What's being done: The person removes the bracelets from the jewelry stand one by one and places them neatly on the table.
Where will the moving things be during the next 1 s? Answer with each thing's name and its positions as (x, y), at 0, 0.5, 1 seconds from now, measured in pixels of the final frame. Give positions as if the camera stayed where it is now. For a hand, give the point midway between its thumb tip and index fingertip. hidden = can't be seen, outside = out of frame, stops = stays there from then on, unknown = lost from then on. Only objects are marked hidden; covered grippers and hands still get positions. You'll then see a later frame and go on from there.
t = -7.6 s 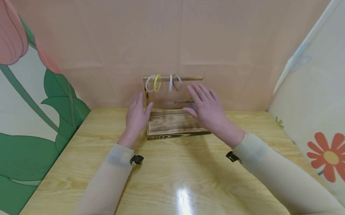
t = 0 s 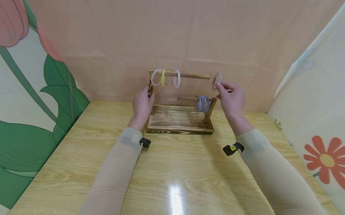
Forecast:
translucent mauve-brown bangle: (217, 81) (221, 85) (217, 91)
right hand: (223, 83) (226, 88) (223, 95)

